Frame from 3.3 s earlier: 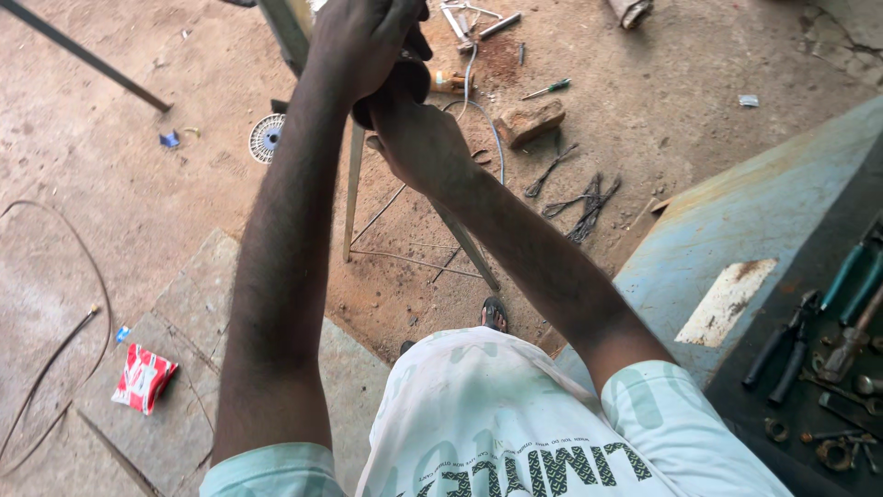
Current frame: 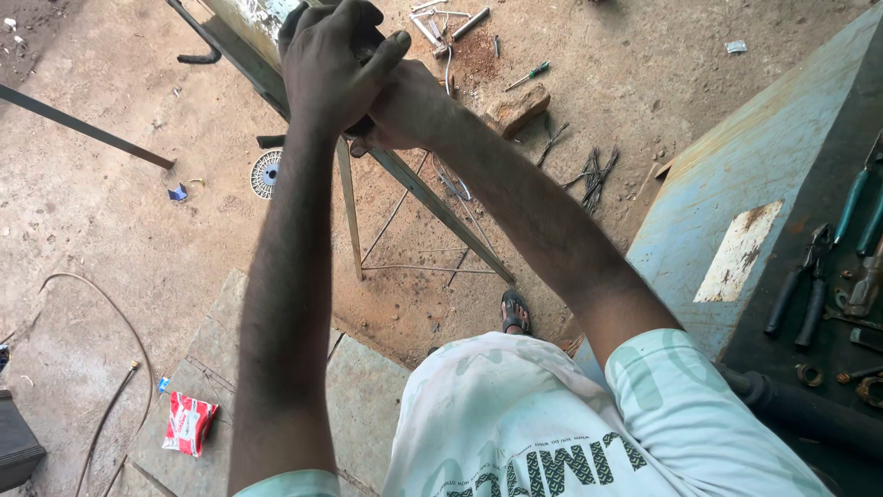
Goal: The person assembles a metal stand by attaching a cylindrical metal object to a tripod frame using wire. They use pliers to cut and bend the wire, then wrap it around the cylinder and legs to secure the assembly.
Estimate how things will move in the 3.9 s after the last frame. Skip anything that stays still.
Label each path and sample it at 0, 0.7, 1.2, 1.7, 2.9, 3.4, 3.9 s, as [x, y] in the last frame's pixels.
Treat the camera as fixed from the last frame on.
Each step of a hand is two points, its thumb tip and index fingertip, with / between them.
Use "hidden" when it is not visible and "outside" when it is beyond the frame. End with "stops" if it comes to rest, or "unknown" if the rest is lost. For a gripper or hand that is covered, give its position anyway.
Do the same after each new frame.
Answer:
looped bundle of dark wire: hidden hidden hidden hidden [441, 174] [438, 168] [419, 168]
right hand: [351, 132]/[353, 89] [333, 165]/[343, 128] [348, 174]/[355, 126] [350, 149]/[355, 131] [455, 229]/[481, 242] [483, 209]/[502, 176] [417, 233]/[423, 190]

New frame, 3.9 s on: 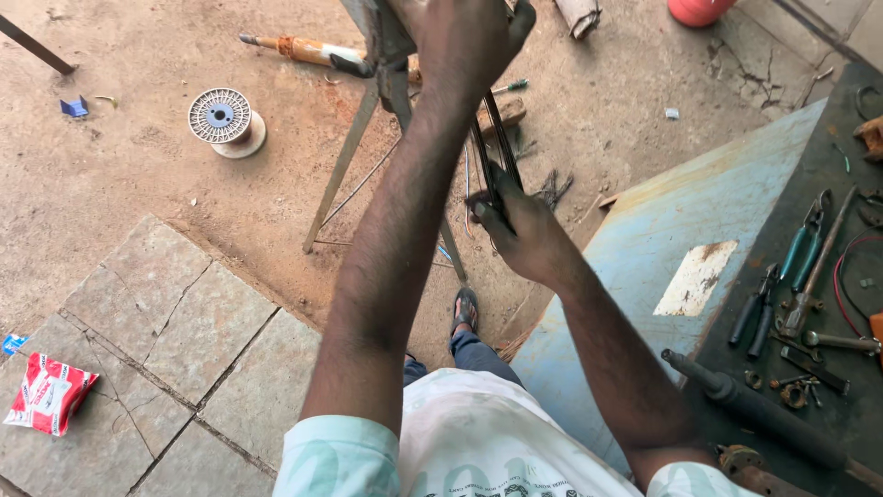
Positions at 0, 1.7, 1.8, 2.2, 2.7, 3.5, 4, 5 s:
looped bundle of dark wire: [491, 145] [629, 190] [650, 195] [656, 198] [606, 201] [578, 188] [580, 174] [430, 220]
right hand: [477, 209]/[483, 169] [647, 253]/[623, 239] [675, 261]/[646, 248] [692, 265]/[658, 262] [640, 255]/[613, 253] [588, 263]/[586, 237] [611, 242]/[590, 233] [539, 232]/[505, 198]

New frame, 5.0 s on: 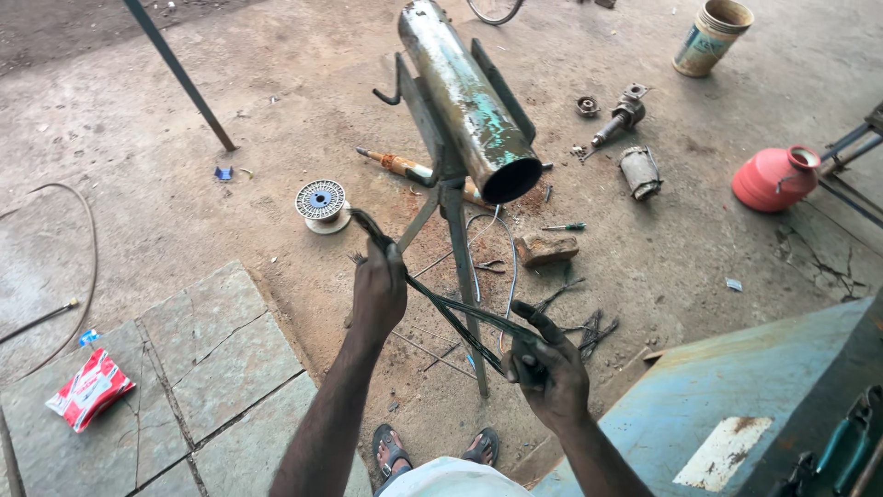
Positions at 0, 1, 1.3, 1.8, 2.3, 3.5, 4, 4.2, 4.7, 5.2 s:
looped bundle of dark wire: [441, 304] [319, 293] [320, 307] [400, 322] [551, 351] [571, 254] stops
left hand: [395, 251]/[393, 255] [275, 264]/[280, 266] [262, 277]/[274, 270] [380, 274]/[375, 283] [399, 336]/[389, 346] [350, 411]/[350, 418] [309, 285]/[310, 282] [361, 176]/[368, 172] [531, 129]/[522, 149] [529, 139]/[521, 158]
right hand: [539, 343]/[517, 307] [435, 328]/[421, 307] [442, 319]/[422, 294] [460, 349]/[460, 312] [555, 366]/[551, 354] [608, 331]/[616, 327] [591, 333]/[593, 330] [577, 271]/[581, 264] [465, 220]/[476, 197] [454, 201]/[463, 183]

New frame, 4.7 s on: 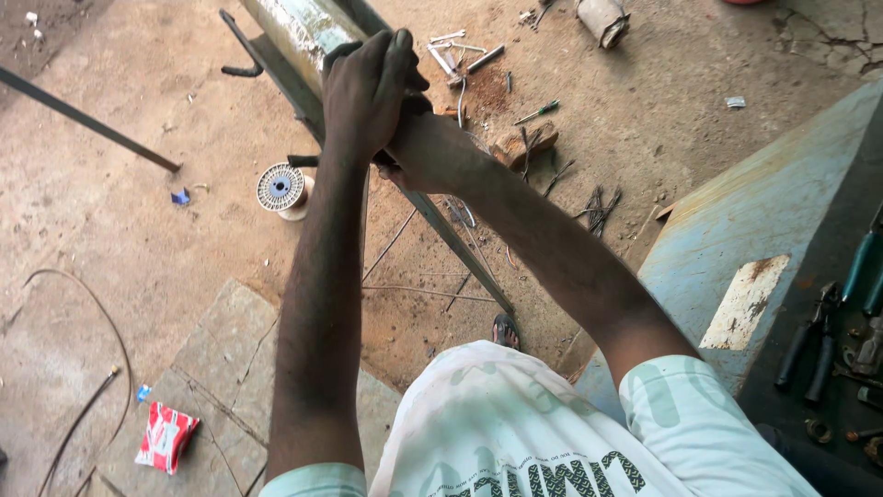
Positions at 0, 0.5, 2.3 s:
right hand: [386, 172]/[389, 140] [372, 153]/[373, 127] [366, 191]/[369, 154]

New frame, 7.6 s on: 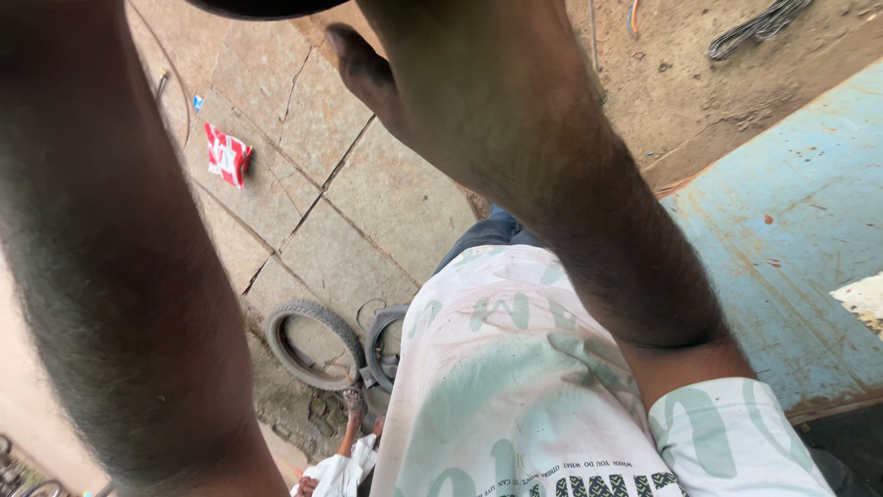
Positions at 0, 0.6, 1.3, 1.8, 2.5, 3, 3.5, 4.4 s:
thin wire strand: hidden hidden hidden outside [443, 123] outside hidden hidden

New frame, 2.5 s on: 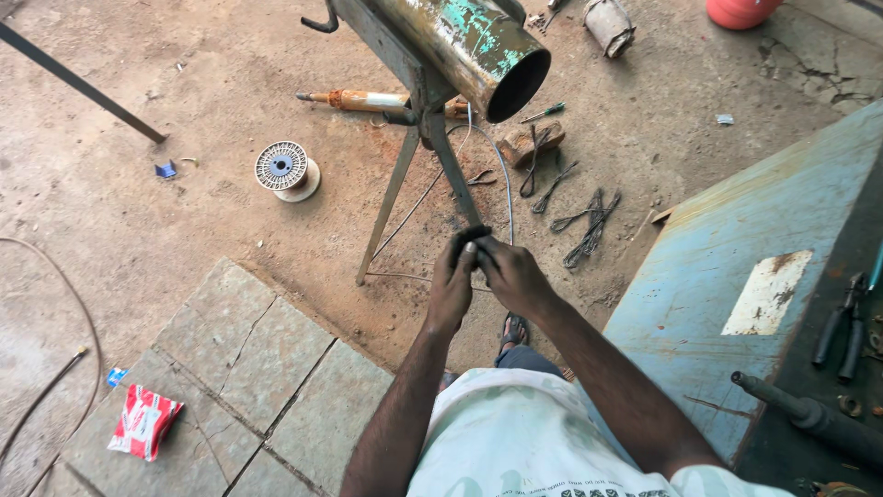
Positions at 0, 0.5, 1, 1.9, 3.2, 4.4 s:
thin wire strand: [476, 246] [287, 181] outside outside [277, 150] [214, 232]
thin wire strand: hidden hidden hidden [554, 132] [300, 165] [303, 272]
left hand: [471, 245]/[482, 228] [335, 204]/[343, 192] [437, 48]/[426, 28] [468, 36]/[453, 10] [323, 200]/[318, 173] [284, 154]/[292, 148]
right hand: [479, 253]/[474, 245] [476, 108]/[478, 101] [447, 114]/[450, 117] [626, 186]/[622, 198] [389, 227]/[367, 206] [480, 75]/[499, 62]

